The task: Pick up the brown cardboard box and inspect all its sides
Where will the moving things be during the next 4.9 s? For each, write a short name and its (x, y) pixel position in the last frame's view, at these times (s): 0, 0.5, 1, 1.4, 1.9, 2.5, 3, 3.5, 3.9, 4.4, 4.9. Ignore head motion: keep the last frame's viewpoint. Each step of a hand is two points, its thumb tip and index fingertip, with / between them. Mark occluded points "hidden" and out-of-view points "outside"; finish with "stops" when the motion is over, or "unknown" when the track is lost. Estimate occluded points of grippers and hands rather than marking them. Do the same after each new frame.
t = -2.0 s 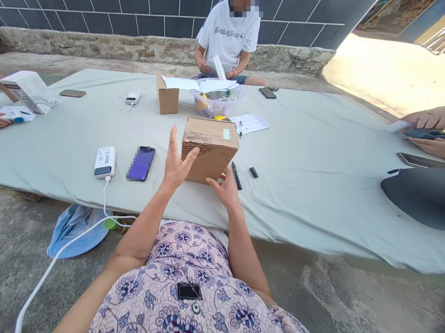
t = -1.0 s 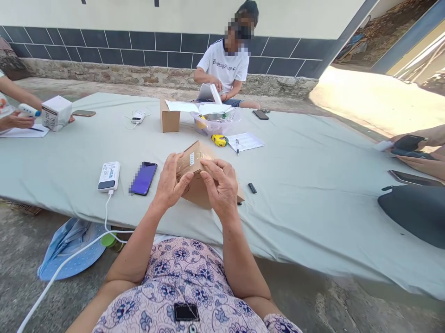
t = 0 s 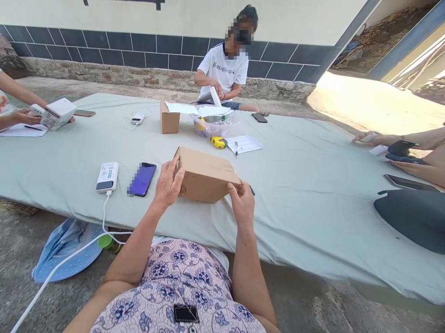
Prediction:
brown taped cardboard box: (206, 175) (203, 183) (199, 183) (202, 178) (194, 182) (195, 184) (197, 193) (198, 201) (199, 202) (200, 203) (198, 193)
left hand: (181, 168)/(178, 155) (173, 166)/(175, 160) (189, 175)/(166, 160) (191, 176)/(169, 162) (179, 174)/(165, 163) (179, 173)/(166, 160) (173, 168)/(164, 158) (170, 167)/(170, 160) (172, 165)/(173, 158) (202, 199)/(208, 181) (181, 174)/(186, 165)
right hand: (230, 182)/(234, 177) (236, 183)/(234, 184) (226, 186)/(229, 186) (223, 185)/(233, 191) (216, 194)/(222, 186) (215, 198)/(225, 171) (227, 187)/(221, 179) (230, 189)/(220, 183) (232, 186)/(222, 182) (231, 184)/(222, 179) (223, 186)/(213, 185)

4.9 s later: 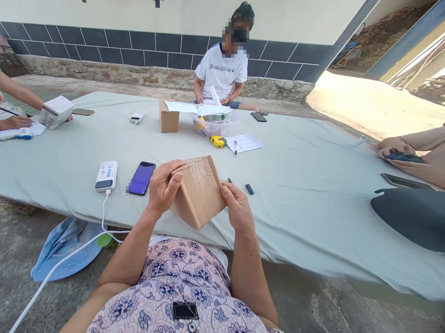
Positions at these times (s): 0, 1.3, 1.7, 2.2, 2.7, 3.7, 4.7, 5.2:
brown taped cardboard box: (197, 191) (190, 177) (196, 176) (202, 170) (212, 170) (204, 171) (206, 174) (203, 176)
left hand: (180, 173)/(185, 164) (168, 165)/(169, 157) (179, 171)/(173, 157) (199, 184)/(178, 161) (208, 194)/(190, 161) (190, 178)/(182, 162) (166, 164)/(176, 169) (162, 164)/(173, 168)
right hand: (222, 185)/(213, 184) (204, 203)/(221, 169) (215, 204)/(231, 167) (222, 193)/(238, 167) (225, 187)/(248, 169) (219, 193)/(229, 173) (243, 184)/(244, 173) (236, 189)/(248, 171)

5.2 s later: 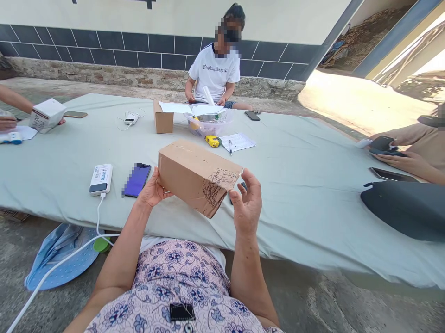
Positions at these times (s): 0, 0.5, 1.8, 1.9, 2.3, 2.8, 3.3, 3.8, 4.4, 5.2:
brown taped cardboard box: (198, 177) (195, 186) (204, 182) (202, 181) (199, 177) (204, 185) (207, 184) (207, 180) (203, 178) (198, 160)
left hand: (157, 166)/(168, 169) (157, 168)/(169, 173) (174, 189)/(173, 169) (174, 187)/(172, 168) (174, 186)/(170, 168) (165, 186)/(166, 170) (167, 178)/(171, 170) (167, 174)/(172, 167) (168, 177)/(168, 164) (185, 183)/(180, 170)
right hand: (230, 188)/(242, 171) (232, 189)/(228, 176) (230, 185)/(246, 171) (223, 188)/(244, 170) (214, 192)/(230, 170) (243, 183)/(248, 175) (241, 183)/(245, 174) (225, 185)/(249, 172) (224, 187)/(248, 170) (228, 186)/(237, 169)

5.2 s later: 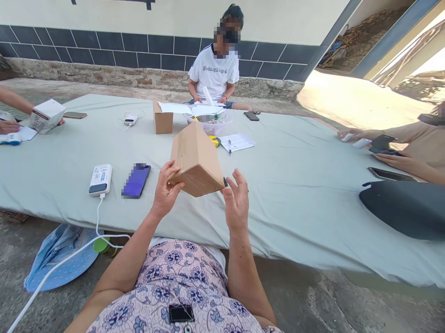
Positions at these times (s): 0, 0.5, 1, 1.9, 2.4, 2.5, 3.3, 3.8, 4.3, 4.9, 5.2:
brown taped cardboard box: (197, 160) (203, 154) (199, 163) (201, 186) (199, 186) (198, 187) (193, 182) stops
black marker pen: hidden hidden hidden hidden hidden hidden hidden (224, 190) (245, 181) (211, 200) (249, 189)
left hand: (185, 183)/(179, 171) (188, 188)/(192, 180) (182, 181)/(178, 169) (187, 181)/(187, 173) (184, 178)/(184, 171) (183, 179)/(183, 171) (177, 177)/(176, 170) (174, 176)/(173, 169) stops
right hand: (227, 186)/(236, 169) (223, 184)/(236, 171) (233, 183)/(237, 176) (211, 187)/(219, 176) (210, 185)/(217, 175) (212, 186)/(217, 175) (222, 183)/(220, 178) (219, 196)/(219, 193) (238, 190)/(244, 180) (216, 200)/(211, 197) (249, 191)/(246, 186)

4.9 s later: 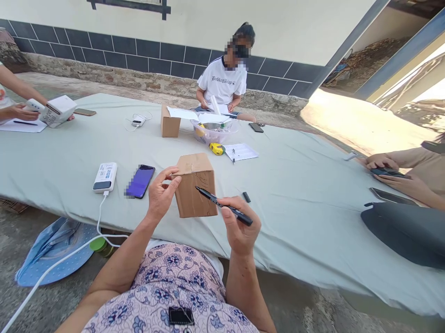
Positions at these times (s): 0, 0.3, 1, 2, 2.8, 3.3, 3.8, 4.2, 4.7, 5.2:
brown taped cardboard box: (195, 185) (196, 185) (199, 176) (205, 175) stops
black marker pen: (224, 205) (259, 197) (240, 190) (237, 195) stops
smartphone with purple screen: (140, 181) (140, 181) (140, 181) (145, 176) (146, 180) (151, 180) (155, 180) (177, 169) (211, 192) (210, 193)
left hand: (179, 177)/(179, 170) (180, 179)/(180, 172) (183, 183)/(187, 178) (153, 181)/(135, 169) (154, 188)/(134, 175) (141, 173)/(143, 174) (148, 174)/(149, 176) (167, 173)/(170, 167) (199, 193)/(204, 187) (197, 194)/(202, 188)
right hand: (222, 206)/(218, 202) (256, 200)/(252, 195) (232, 194)/(235, 188) (215, 204)/(223, 190) (221, 202)/(222, 193) (219, 203)/(219, 193) (218, 204)/(215, 196) (211, 211)/(207, 200) (206, 224)/(204, 206) (202, 220)/(201, 206)

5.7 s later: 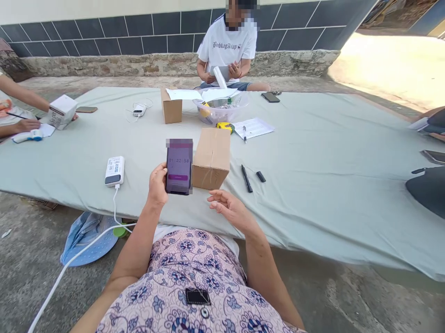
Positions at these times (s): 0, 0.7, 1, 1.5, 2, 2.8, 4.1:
brown taped cardboard box: (211, 158) (211, 158) (211, 158) (213, 162) (228, 174) (253, 136) (213, 180)
smartphone with purple screen: (179, 166) (154, 176) stops
left hand: (169, 170)/(173, 164) (151, 172)/(148, 166) (195, 180)/(180, 155) (207, 187)/(201, 160) (202, 178)/(197, 167) (240, 121)/(223, 103) (203, 161)/(192, 158)
right hand: (212, 201)/(209, 195) (220, 195)/(220, 191) (221, 191)/(228, 181) (222, 189)/(230, 174) (244, 171)/(258, 150) (304, 119)/(314, 90) (221, 160)/(224, 148)

